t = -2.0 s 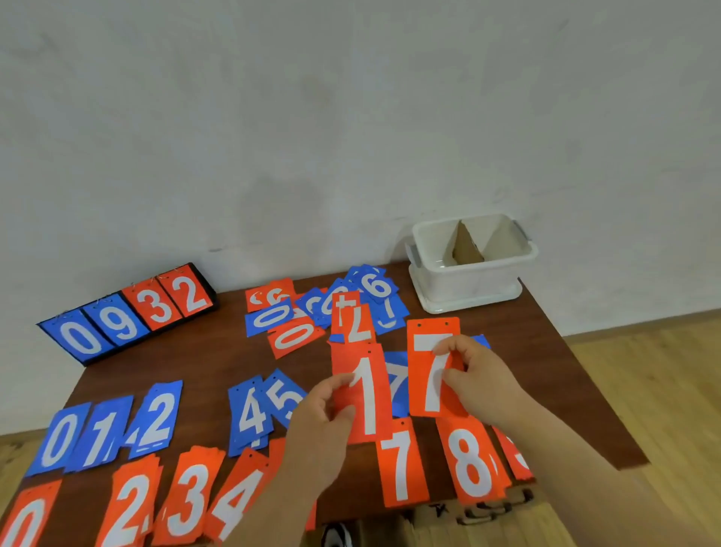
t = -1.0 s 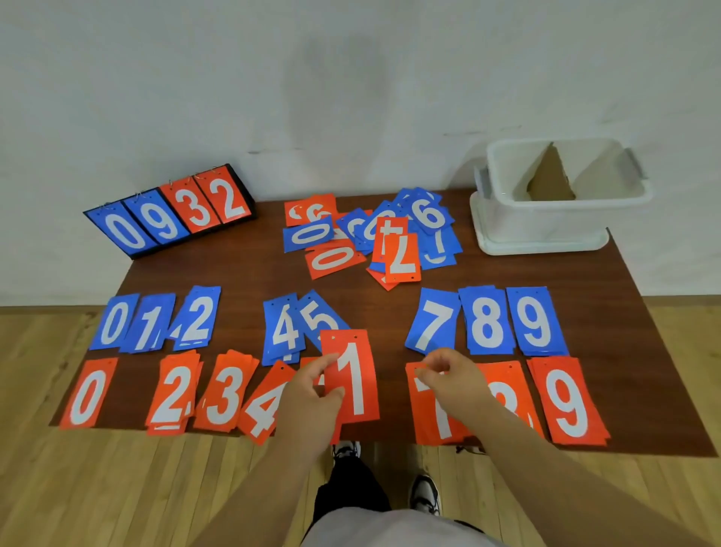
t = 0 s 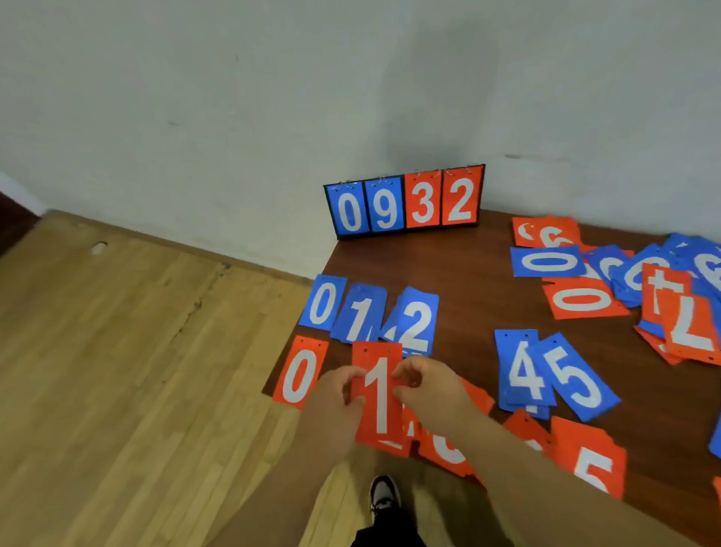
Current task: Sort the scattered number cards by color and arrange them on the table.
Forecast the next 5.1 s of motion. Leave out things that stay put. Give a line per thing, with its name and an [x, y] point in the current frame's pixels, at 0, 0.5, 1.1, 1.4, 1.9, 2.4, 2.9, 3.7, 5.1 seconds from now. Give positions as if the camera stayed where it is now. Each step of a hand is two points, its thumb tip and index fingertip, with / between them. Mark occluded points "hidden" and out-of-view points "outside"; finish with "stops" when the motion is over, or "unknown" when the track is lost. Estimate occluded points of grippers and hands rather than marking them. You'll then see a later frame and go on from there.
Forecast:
red number 1 card: [377, 392] [346, 387] [342, 379] stops
red number 0 card: [582, 299] [582, 299] [582, 299] [582, 299] [582, 299] [582, 302] [600, 293] outside [337, 310]
red number 7 card: [689, 327] [689, 327] [689, 327] [689, 327] [689, 327] [686, 326] [704, 314] outside [462, 322]
left hand: [360, 395]/[368, 372] [330, 380]/[337, 370] [416, 357]/[407, 331] [535, 366]/[517, 335] [587, 318]/[565, 284] [581, 317]/[564, 285] [589, 296]/[581, 265] outside [320, 338]/[324, 305]
right hand: [396, 390]/[393, 379] [359, 371]/[358, 371] [487, 361]/[502, 347] [683, 406]/[700, 393] [713, 350]/outside [666, 336]/[700, 333] [716, 328]/[719, 306] outside [483, 278]/[467, 270]

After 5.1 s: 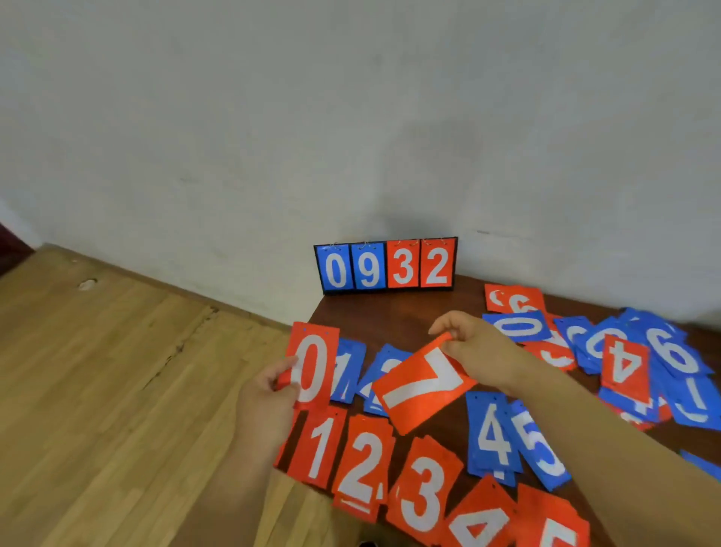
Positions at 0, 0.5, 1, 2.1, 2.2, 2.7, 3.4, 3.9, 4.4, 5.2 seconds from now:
red number 0 card: [312, 365] [271, 422] stops
red number 7 card: [424, 383] [356, 421] [387, 433] outside outside outside stops
blue number 0 card: [517, 327] [517, 327] [517, 327] [517, 327] [517, 327] [517, 327] [515, 326] [517, 324] [581, 340] outside
red number 4 card: [625, 367] [625, 367] [625, 367] [625, 367] [625, 367] [625, 367] [616, 362] [628, 368] [701, 370] outside
left hand: [293, 392]/[300, 360] [258, 434]/[263, 416] [365, 422]/[368, 406] outside outside [593, 472]/[577, 442] [508, 342]/[496, 313] [500, 332]/[500, 317] [550, 340]/[561, 327] outside
right hand: [445, 343]/[431, 335] [373, 388]/[360, 383] [410, 400]/[397, 392] outside outside outside/[715, 508] [597, 367]/[636, 364] [622, 376]/[644, 361] outside outside

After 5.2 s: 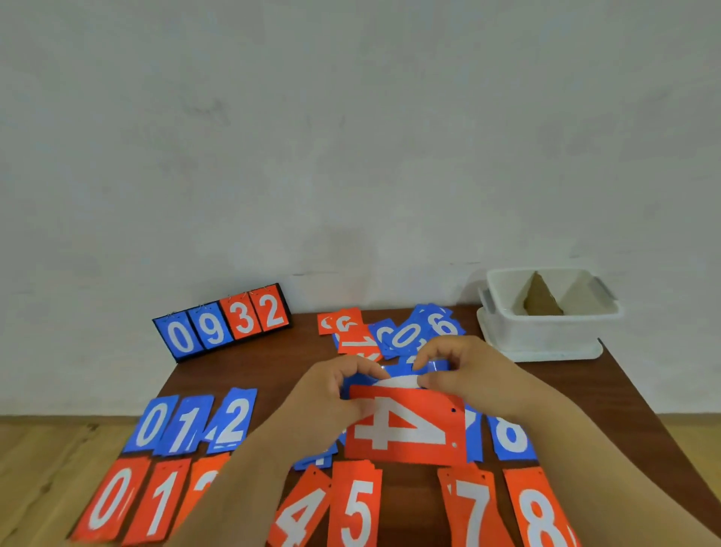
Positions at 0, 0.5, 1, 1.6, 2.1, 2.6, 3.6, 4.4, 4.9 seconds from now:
blue number 0 card: [397, 378] [354, 303] [240, 361] [218, 396] [306, 425] [335, 445] [144, 414] [158, 410] [158, 410]
red number 4 card: [404, 425] [249, 369] [113, 375] [92, 428] [254, 480] [300, 505] [306, 487] stops
left hand: [373, 399]/[387, 377] [220, 372]/[225, 362] [102, 402]/[88, 384] [77, 442]/[67, 434] [235, 504]/[233, 488] [287, 508]/[283, 486] [123, 417]/[129, 407] [253, 386]/[257, 367] [357, 351]/[353, 330]
right hand: [421, 380]/[418, 372] [357, 324]/[358, 311] [241, 376]/[238, 370] [217, 404]/[217, 393] [308, 431]/[306, 424] [341, 447]/[339, 443] [207, 424]/[222, 408] [318, 401]/[349, 378] [403, 358]/[426, 337]

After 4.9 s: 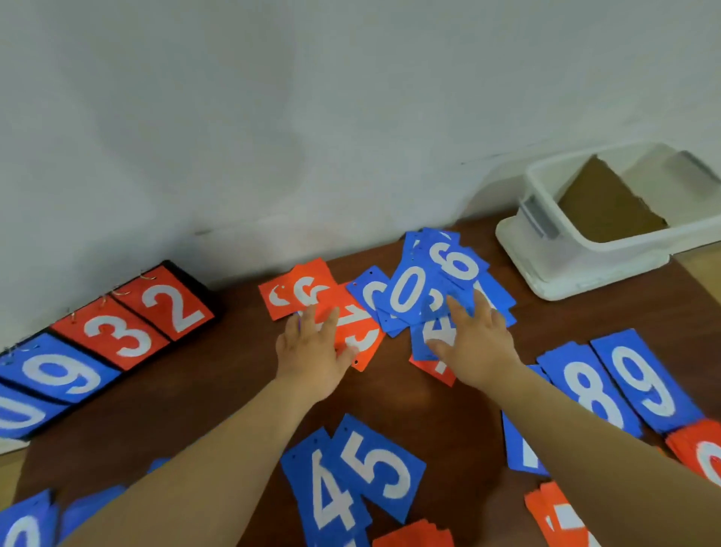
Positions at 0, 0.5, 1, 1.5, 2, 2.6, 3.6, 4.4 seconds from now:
red number 1 card: [347, 316] [333, 343] [328, 345] [281, 390] outside outside outside outside
blue number 0 card: [407, 289] [398, 308] [399, 307] [383, 353] outside outside outside outside
left hand: [353, 342]/[333, 306] [337, 365]/[319, 337] [327, 356]/[313, 320] [246, 391]/[256, 374] outside outside outside outside
right hand: [429, 339]/[453, 294] [405, 339]/[406, 323] [405, 310]/[400, 274] [413, 343]/[409, 319] outside outside outside outside

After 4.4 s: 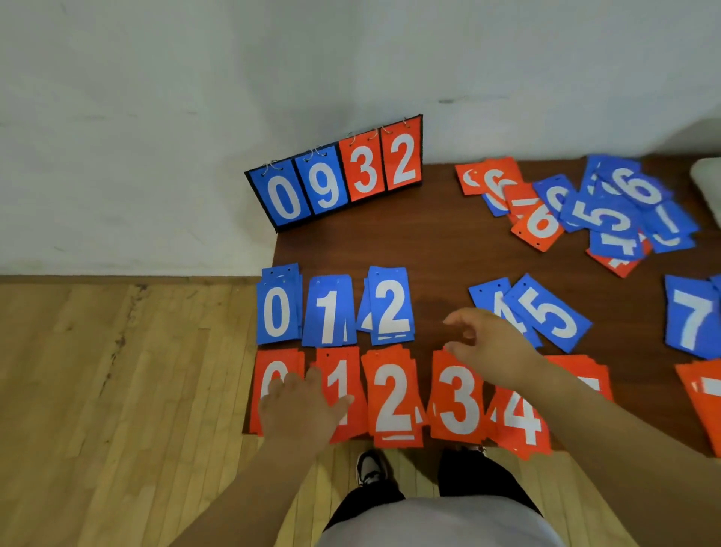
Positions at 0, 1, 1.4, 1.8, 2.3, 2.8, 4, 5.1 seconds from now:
red number 6 card: [541, 223] [541, 223] [545, 222] [507, 230] [415, 282] [407, 353] [662, 406] [655, 400]
blue number 5 card: [599, 214] [599, 214] [597, 215] [621, 220] [545, 289] [541, 365] outside [554, 308]
left hand: [354, 391]/[316, 365] [562, 244]/[534, 210] [551, 240]/[542, 214] [507, 238]/[503, 220] [418, 293]/[405, 268] [386, 360]/[394, 336] [692, 430]/[653, 382] [528, 258]/[502, 230]
right hand: [447, 343]/[445, 319] [604, 244]/[626, 217] [599, 230]/[608, 210] [634, 217]/[631, 211] [568, 305]/[561, 289] [566, 387]/[561, 367] outside [646, 255]/[660, 237]

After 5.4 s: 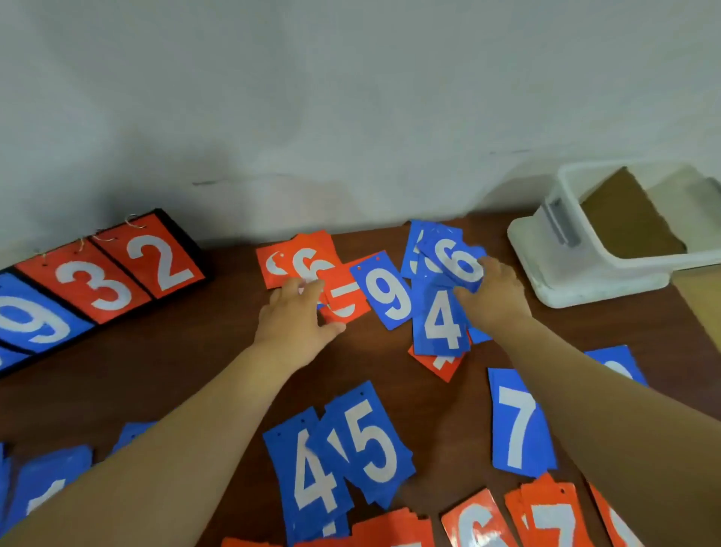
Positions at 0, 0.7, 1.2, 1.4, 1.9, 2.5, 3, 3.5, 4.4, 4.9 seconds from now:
red number 1 card: [344, 288] [346, 263] [304, 308] [318, 370] [332, 473] outside outside outside outside hidden
blue number 6 card: [458, 261] [466, 263] [508, 260] [451, 367] [434, 431] stops
left hand: [345, 321]/[320, 277] [332, 281]/[331, 249] [283, 332]/[278, 298] [299, 408]/[291, 368] [326, 531]/[312, 491] outside outside outside [390, 527]/[341, 448] [343, 340]/[305, 297]
right hand: [456, 289]/[481, 262] [462, 276]/[483, 266] [519, 278]/[517, 268] [470, 397]/[470, 386] [439, 464]/[437, 442] outside outside outside [553, 509]/[575, 439] [478, 345]/[503, 320]

